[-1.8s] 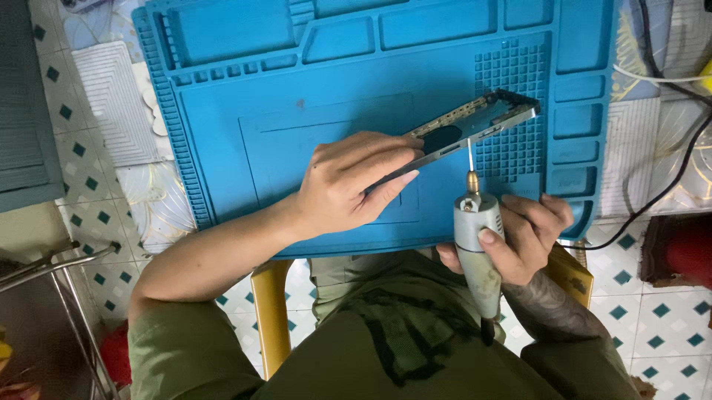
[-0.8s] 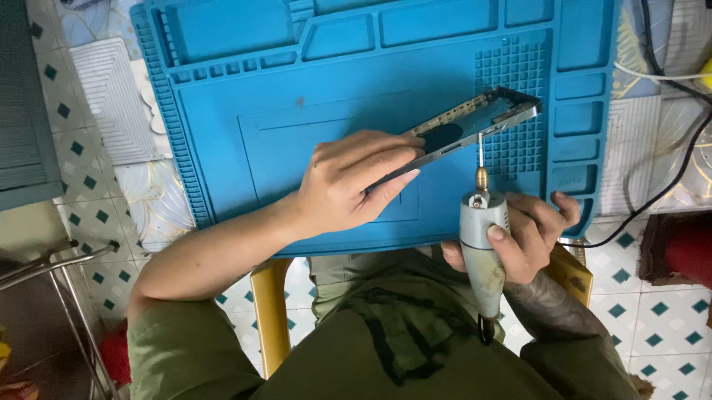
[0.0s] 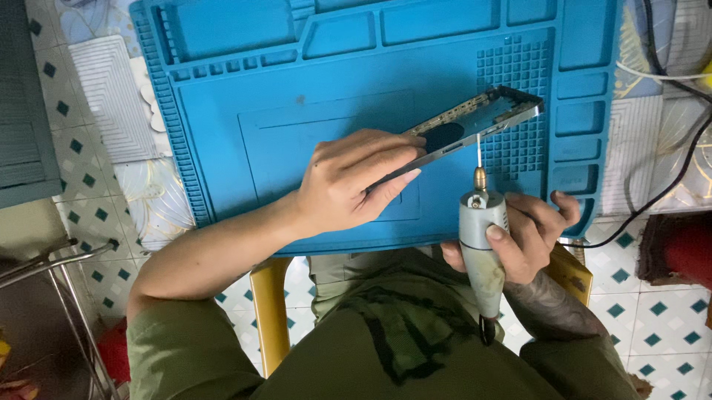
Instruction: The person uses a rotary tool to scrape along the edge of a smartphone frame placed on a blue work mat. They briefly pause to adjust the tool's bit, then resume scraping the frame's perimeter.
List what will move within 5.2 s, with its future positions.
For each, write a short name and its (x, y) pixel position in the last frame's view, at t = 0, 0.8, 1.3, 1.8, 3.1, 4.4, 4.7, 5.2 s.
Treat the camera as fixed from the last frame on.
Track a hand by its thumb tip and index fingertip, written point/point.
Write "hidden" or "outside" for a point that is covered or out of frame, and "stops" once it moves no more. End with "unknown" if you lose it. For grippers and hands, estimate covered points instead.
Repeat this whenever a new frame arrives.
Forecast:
grey rotary tool: (483, 244) (478, 248) (461, 257) (451, 261) (438, 262) (431, 257) stops
right hand: (445, 249)/(487, 225) (469, 238)/(465, 246) (436, 278)/(459, 248) (433, 279)/(442, 260) (414, 283)/(424, 267) (416, 264)/(417, 263) (412, 265)/(422, 265) (418, 264)/(428, 254)

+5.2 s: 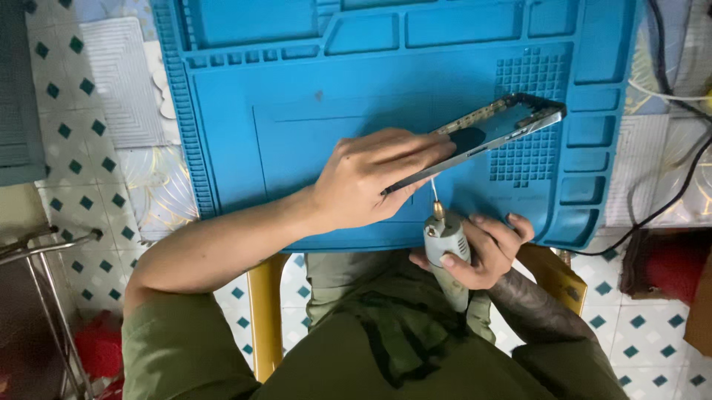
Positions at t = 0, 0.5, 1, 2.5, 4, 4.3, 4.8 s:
right hand: (428, 262)/(441, 252) (423, 256)/(449, 248) (430, 258)/(447, 238) (421, 261)/(466, 241) (422, 269)/(451, 257) (436, 271)/(429, 261) (429, 275)/(427, 263)

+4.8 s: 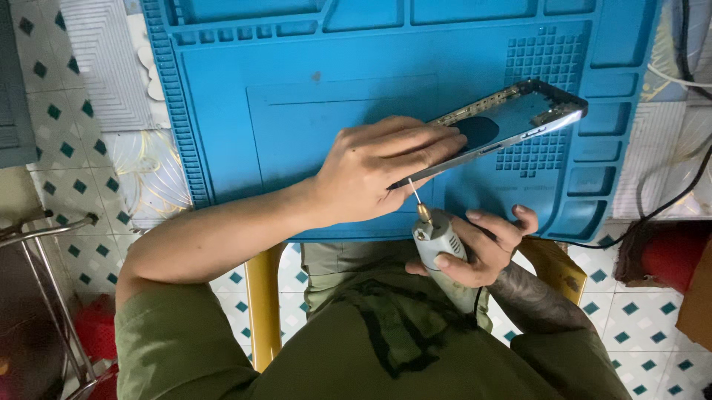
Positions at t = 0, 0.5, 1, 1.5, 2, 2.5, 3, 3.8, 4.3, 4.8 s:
smartphone frame: (484, 129) (484, 129) (484, 130) (485, 137) (448, 91) (459, 99) (384, 119) (375, 130) stops
grey rotary tool: (443, 256) (439, 258) (439, 258) (451, 262) (454, 260) (504, 283) (539, 287) (506, 277) stops
left hand: (443, 162)/(464, 147) (443, 162)/(464, 148) (441, 163)/(466, 147) (426, 169)/(470, 139) (450, 165)/(474, 119) (492, 226)/(474, 123) (459, 242)/(421, 157) (449, 197)/(391, 153) stops
right hand: (430, 269)/(428, 258) (438, 265)/(422, 265) (435, 267)/(426, 262) (415, 269)/(458, 265) (418, 274)/(459, 260) (464, 288)/(517, 271) (499, 303)/(546, 264) (478, 302)/(498, 255) (480, 306)/(496, 261) (483, 305)/(497, 261)

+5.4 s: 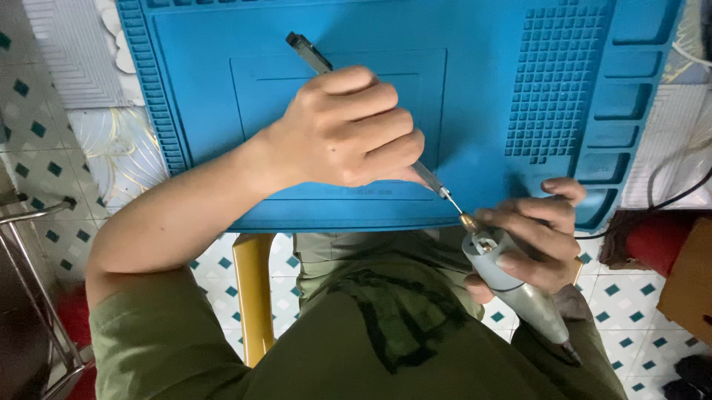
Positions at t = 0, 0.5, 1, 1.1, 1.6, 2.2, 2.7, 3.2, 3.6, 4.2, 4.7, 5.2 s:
smartphone frame: (368, 114) (368, 115) (368, 114) (368, 116) (368, 116) (374, 118) (371, 117) (372, 117) (370, 116) (371, 120) (407, 145) (417, 139)
grey rotary tool: (510, 278) (505, 275) (511, 282) (508, 281) (504, 281) (515, 280) (509, 276) (516, 273) (518, 277) (539, 279) (495, 285) (459, 281)
left hand: (450, 189)/(388, 142) (449, 189)/(385, 143) (452, 191)/(388, 143) (450, 191)/(389, 142) (450, 190)/(386, 144) (454, 192)/(396, 144) (441, 178)/(392, 144) (447, 184)/(390, 144) (446, 181)/(390, 144) (448, 178)/(400, 137) (436, 146)/(368, 133) (383, 101)/(363, 148)
right hand: (483, 303)/(500, 256) (478, 296)/(498, 254) (479, 301)/(499, 261) (479, 300)/(498, 262) (472, 297)/(488, 261) (491, 310)/(504, 255) (489, 305)/(496, 247) (501, 295)/(516, 246) (500, 298)/(513, 248) (524, 306)/(542, 256) (454, 294)/(495, 254) (427, 270)/(452, 243)

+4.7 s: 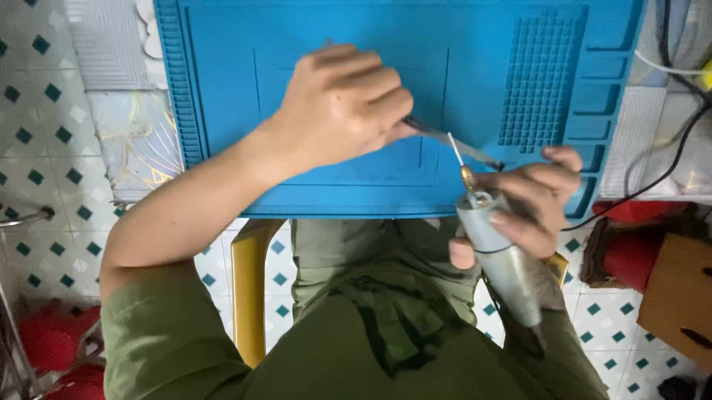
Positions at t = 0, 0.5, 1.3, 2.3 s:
grey rotary tool: (497, 247) (465, 242) (465, 236) (473, 238)
left hand: (441, 126)/(381, 114) (396, 85)/(376, 127) (398, 89)/(378, 130) (416, 94)/(373, 130)
right hand: (459, 261)/(497, 216) (434, 237)/(459, 205) (434, 226)/(461, 197) (441, 223)/(472, 196)

